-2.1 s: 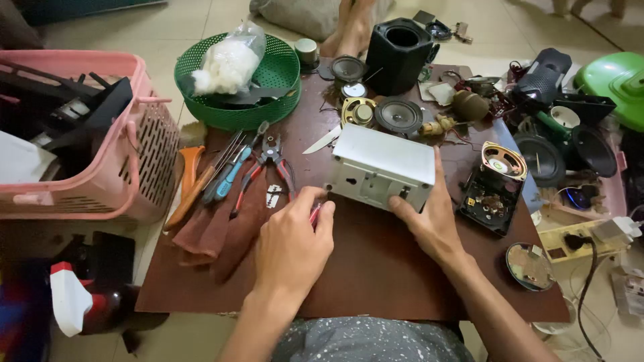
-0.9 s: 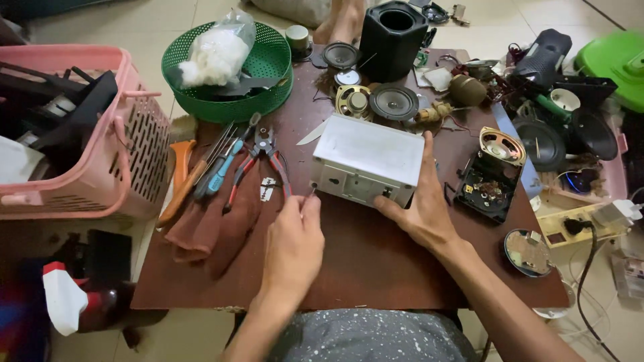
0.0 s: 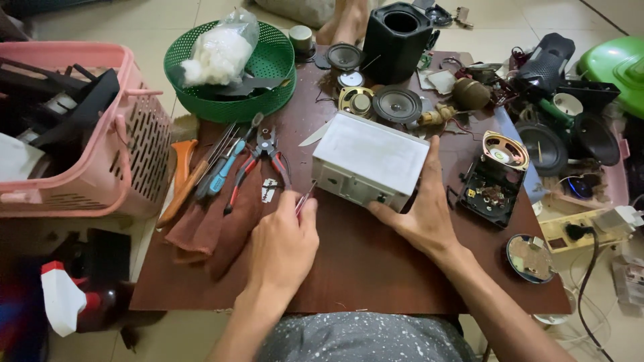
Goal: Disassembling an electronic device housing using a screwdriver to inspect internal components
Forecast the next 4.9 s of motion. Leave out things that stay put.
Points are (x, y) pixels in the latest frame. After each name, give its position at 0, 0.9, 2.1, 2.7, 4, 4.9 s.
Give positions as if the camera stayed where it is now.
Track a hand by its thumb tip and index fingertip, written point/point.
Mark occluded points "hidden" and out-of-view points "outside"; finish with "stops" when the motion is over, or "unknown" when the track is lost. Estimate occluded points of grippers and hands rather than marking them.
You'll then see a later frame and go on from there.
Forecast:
light grey speaker box: (369, 161) (340, 163) (360, 182) (368, 191) (346, 177) (349, 182)
left hand: (311, 205)/(304, 208) (351, 161)/(305, 159) (376, 186)/(328, 162) (391, 205)/(334, 167) (334, 137)/(304, 147) (342, 147)/(306, 150)
right hand: (367, 205)/(438, 132) (381, 201)/(417, 150) (398, 155)/(380, 169) (399, 142)/(383, 163) (384, 145)/(371, 152) (357, 144)/(358, 145)

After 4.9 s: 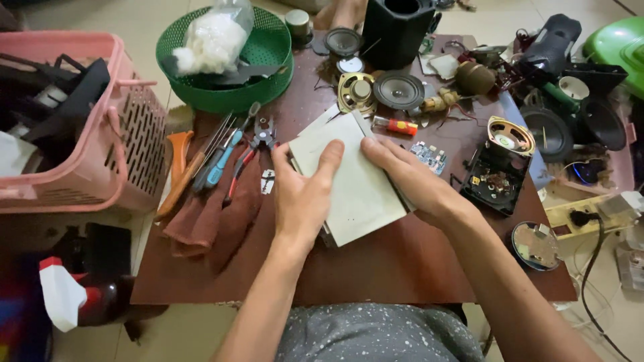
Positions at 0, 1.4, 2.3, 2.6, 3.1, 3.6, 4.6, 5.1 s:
light grey speaker box: (351, 178) (352, 193) (342, 154) (379, 148) (401, 136) (409, 137) (400, 139) (381, 155)
small red-handled screwdriver: hidden hidden hidden (303, 174) (303, 174) (307, 163) (323, 174) (315, 178)
left hand: (345, 142)/(307, 145) (353, 153)/(330, 158) (311, 124)/(290, 146) (358, 160)/(321, 149) (318, 213)/(300, 194) (308, 176)/(295, 175) (328, 183)/(317, 180) (314, 175)/(324, 186)
right hand: (360, 139)/(361, 139) (384, 143)/(376, 150) (409, 141)/(381, 141) (421, 136)/(415, 134) (447, 121)/(438, 128) (450, 120)/(441, 126) (442, 135)/(440, 126) (419, 146)/(421, 144)

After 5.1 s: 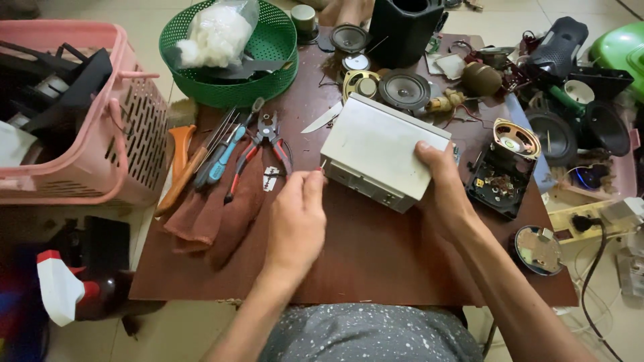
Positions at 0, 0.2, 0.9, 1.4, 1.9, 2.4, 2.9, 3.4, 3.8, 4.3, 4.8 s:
light grey speaker box: (384, 151) (383, 147) (384, 153) (384, 152) (372, 202) (387, 198) (395, 205) (402, 207) (400, 195) (394, 197) (392, 191)
small red-handled screwdriver: (319, 174) (317, 166) (314, 176) (313, 180) (286, 177) (311, 165) (314, 177) (318, 178) (321, 155) stops
left hand: (316, 171)/(326, 182) (324, 169)/(313, 166) (315, 182)/(310, 165) (308, 163)/(324, 177) (301, 177)/(296, 168) (305, 149)/(308, 160) (321, 183)/(320, 172) (326, 156)/(316, 187) (335, 154)/(330, 159) (334, 154)/(325, 148) (300, 126)/(303, 126)
right hand: (424, 143)/(425, 140) (423, 143)/(421, 136) (415, 139)/(422, 141) (414, 148)/(419, 144) (426, 152)/(411, 172) (393, 143)/(411, 135) (406, 149)/(394, 148) (411, 151)/(400, 151) (424, 140)/(413, 143) (413, 143)/(403, 144) (422, 136)/(411, 137)

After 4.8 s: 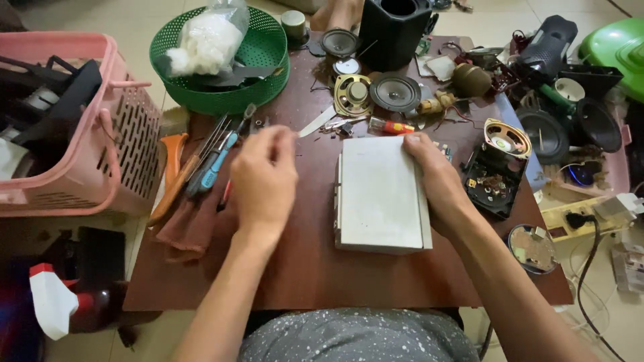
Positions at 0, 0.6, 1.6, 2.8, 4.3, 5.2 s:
light grey speaker box: (383, 194) (371, 178) (326, 146) (346, 161) (361, 172) (349, 180)
left hand: (289, 132)/(293, 132) (379, 176)/(339, 164) (318, 130)/(302, 148) (345, 150)/(319, 155) (359, 167)/(341, 166) (334, 173)/(327, 177)
right hand: (411, 139)/(401, 140) (395, 119)/(390, 113) (386, 115)/(354, 142) (381, 125)/(361, 140) (388, 125)/(374, 136) (378, 132)/(376, 149)

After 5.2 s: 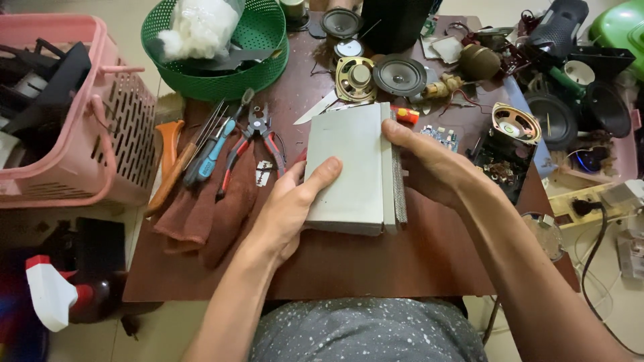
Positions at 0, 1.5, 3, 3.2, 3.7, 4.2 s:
light grey speaker box: (354, 169) (373, 158) (366, 165) (370, 164) (377, 166) (379, 164)
left hand: (338, 161)/(331, 166) (348, 161)/(358, 157) (348, 132)/(337, 164) (351, 128)/(331, 160) (374, 139)/(337, 174) (380, 137)/(331, 174)
right hand: (385, 117)/(381, 137) (399, 126)/(389, 144) (374, 130)/(386, 133) (377, 123)/(385, 135) (390, 127)/(384, 143) (393, 128)/(383, 148)

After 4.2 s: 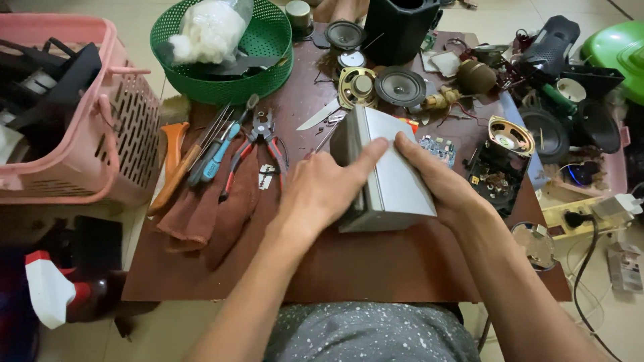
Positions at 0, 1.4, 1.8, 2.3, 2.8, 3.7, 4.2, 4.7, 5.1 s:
light grey speaker box: (382, 169) (380, 163) (382, 168) (377, 171) (385, 181) (370, 164) (371, 165) (356, 159) (374, 168)
left hand: (387, 141)/(335, 177) (382, 148)/(341, 160) (388, 163)/(342, 167) (377, 155)/(342, 175) (372, 164)/(347, 190) (366, 144)/(332, 166) (363, 150)/(329, 166) (314, 112)/(331, 142) (369, 135)/(349, 162)
right hand: (397, 134)/(386, 153) (398, 134)/(400, 129) (410, 135)/(398, 150) (399, 134)/(389, 152) (414, 137)/(398, 154) (388, 136)/(389, 136) (407, 135)/(392, 144) (409, 133)/(384, 141) (399, 134)/(382, 156)

